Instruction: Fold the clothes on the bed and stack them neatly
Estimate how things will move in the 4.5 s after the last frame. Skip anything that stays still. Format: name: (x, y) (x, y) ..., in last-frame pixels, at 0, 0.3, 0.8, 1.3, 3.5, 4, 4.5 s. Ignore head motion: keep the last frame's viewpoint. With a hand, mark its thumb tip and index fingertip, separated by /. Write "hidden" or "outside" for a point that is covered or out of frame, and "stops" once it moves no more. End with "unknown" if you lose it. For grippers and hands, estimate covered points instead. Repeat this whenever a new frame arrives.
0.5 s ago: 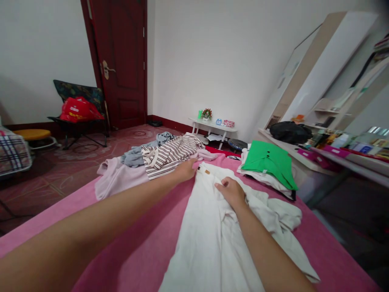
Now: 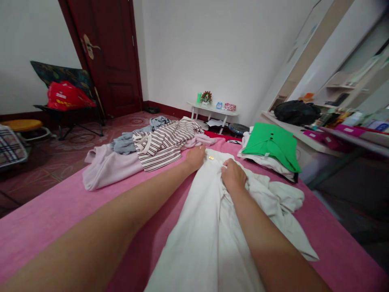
white long-sleeved top: (216, 211) (213, 226) (211, 263) (225, 268) (229, 218) (229, 220) (233, 226)
left hand: (203, 154)/(204, 149) (198, 173)/(205, 163) outside unknown
right hand: (225, 167)/(225, 165) (225, 171)/(222, 165) outside (263, 277)/(247, 259) (296, 192)/(290, 178) (278, 209)/(280, 212) (291, 180)/(281, 169)

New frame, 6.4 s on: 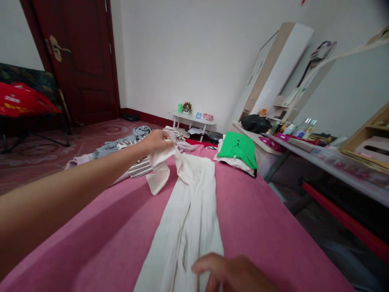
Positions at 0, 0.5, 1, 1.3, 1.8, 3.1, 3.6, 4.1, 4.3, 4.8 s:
white long-sleeved top: (191, 207) (191, 205) (192, 184) (189, 187) (192, 188) (191, 185) (196, 187) (194, 185) (189, 187) (194, 197)
left hand: (173, 144)/(169, 146) (192, 170)/(181, 153) (193, 143)/(196, 131) (187, 172)/(193, 166) (169, 208)/(187, 209) (175, 190)/(178, 175) (196, 204)/(184, 206) (175, 200)/(183, 204) (160, 201)/(175, 203) (170, 232)/(179, 242)

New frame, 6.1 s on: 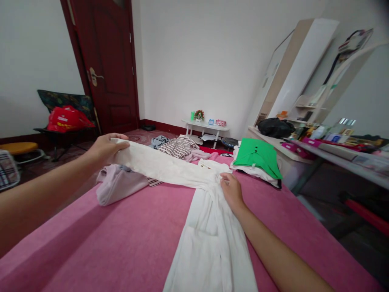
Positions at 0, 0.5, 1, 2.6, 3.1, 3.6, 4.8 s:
white long-sleeved top: (211, 223) (210, 222) (212, 215) (216, 214) (218, 212) (220, 208) (214, 218)
right hand: (223, 180)/(220, 175) (213, 174)/(210, 174) (219, 171)/(216, 170) unknown

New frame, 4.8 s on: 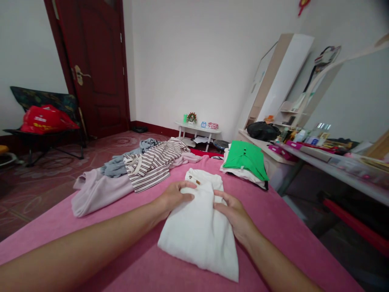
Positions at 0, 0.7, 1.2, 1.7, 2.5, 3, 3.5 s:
white long-sleeved top: (201, 223) (203, 203) (212, 151) (200, 210) (196, 206) (198, 206) (200, 204)
left hand: (198, 194)/(197, 184) (195, 182)/(190, 166) (193, 156)/(198, 154) (206, 176)/(209, 171) (183, 176)/(185, 172) (204, 197)/(207, 199) (195, 182)/(200, 182)

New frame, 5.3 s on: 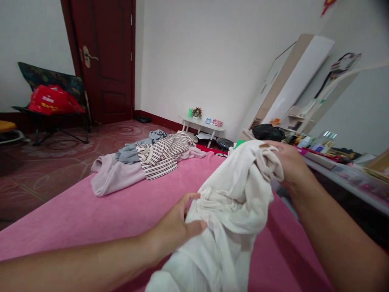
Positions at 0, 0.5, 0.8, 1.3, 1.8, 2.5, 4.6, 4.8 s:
white long-sleeved top: (228, 211) (207, 206) (210, 198) (204, 195) (206, 206) (208, 211) (207, 204) (211, 197)
left hand: (209, 220)/(204, 195) (188, 208)/(200, 191) (197, 215)/(205, 209) (199, 211)/(201, 211) (200, 241)/(196, 244) outside (228, 269)/(228, 261) (227, 235)/(225, 235)
right hand: (253, 143)/(250, 143) (214, 163)/(216, 165) unknown

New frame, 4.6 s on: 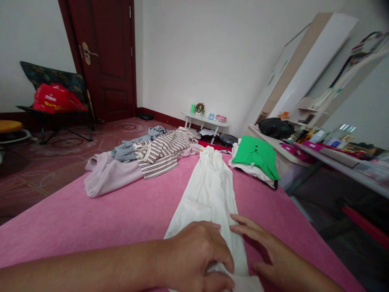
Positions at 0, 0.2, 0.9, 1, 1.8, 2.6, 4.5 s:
white long-sleeved top: (208, 207) (212, 203) (213, 214) (213, 215) (210, 215) (210, 211) (227, 273)
left hand: (233, 291)/(232, 280) (231, 252)/(229, 252) (211, 229)/(213, 197) (210, 215)/(211, 191) (194, 216)/(209, 217) (216, 200)/(210, 195) outside

